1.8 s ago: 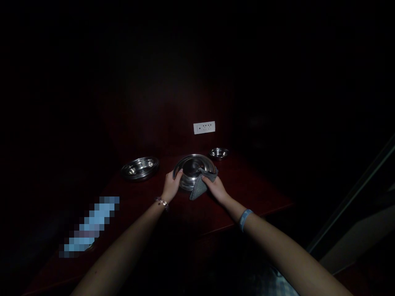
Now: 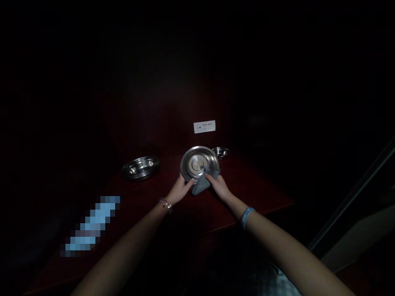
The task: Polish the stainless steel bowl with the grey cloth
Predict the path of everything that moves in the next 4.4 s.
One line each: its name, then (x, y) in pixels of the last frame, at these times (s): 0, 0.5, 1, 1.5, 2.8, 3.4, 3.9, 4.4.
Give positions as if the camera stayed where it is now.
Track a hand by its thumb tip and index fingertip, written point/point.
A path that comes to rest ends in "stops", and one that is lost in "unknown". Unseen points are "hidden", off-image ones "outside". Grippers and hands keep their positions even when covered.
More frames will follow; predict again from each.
stainless steel bowl: (200, 165) (198, 169) (195, 171) stops
left hand: (193, 178)/(191, 169) (185, 174)/(186, 164) (182, 171)/(186, 166) (186, 170)/(188, 166) (188, 177)/(189, 171) stops

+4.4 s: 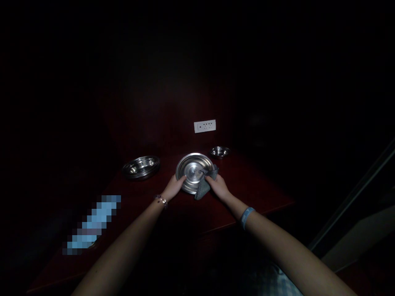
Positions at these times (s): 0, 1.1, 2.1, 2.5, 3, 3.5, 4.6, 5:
left hand: (187, 174)/(188, 170) (185, 177)/(188, 170) (189, 179)/(192, 173) (186, 176)/(188, 171) (196, 180)/(197, 172) (192, 181)/(196, 176) (191, 181)/(194, 175) (194, 182)/(195, 173)

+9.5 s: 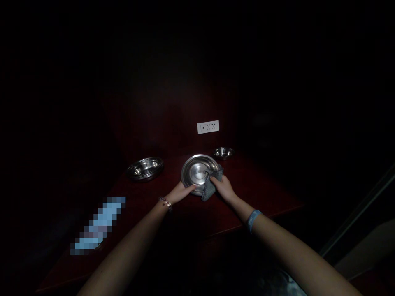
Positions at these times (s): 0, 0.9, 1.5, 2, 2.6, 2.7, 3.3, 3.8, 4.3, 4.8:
left hand: (199, 184)/(199, 175) (199, 184)/(199, 174) (195, 184)/(198, 177) (193, 184)/(197, 179) (193, 183)/(197, 178) (193, 183)/(197, 177) (196, 180)/(193, 169) (199, 182)/(200, 177) (193, 181)/(196, 175) (188, 180)/(193, 172)

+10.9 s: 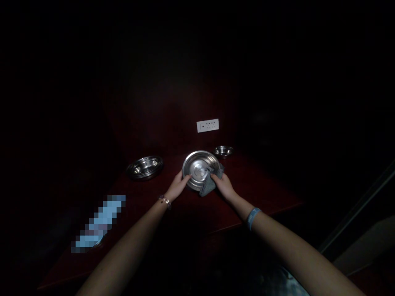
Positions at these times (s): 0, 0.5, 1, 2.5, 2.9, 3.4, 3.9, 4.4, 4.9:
left hand: (191, 173)/(193, 170) (188, 174)/(192, 173) (192, 173)/(194, 171) (200, 182)/(201, 175) (199, 182)/(201, 176) (193, 178)/(194, 171) (198, 176)/(190, 162) (194, 177)/(195, 165) (195, 175)/(190, 162)

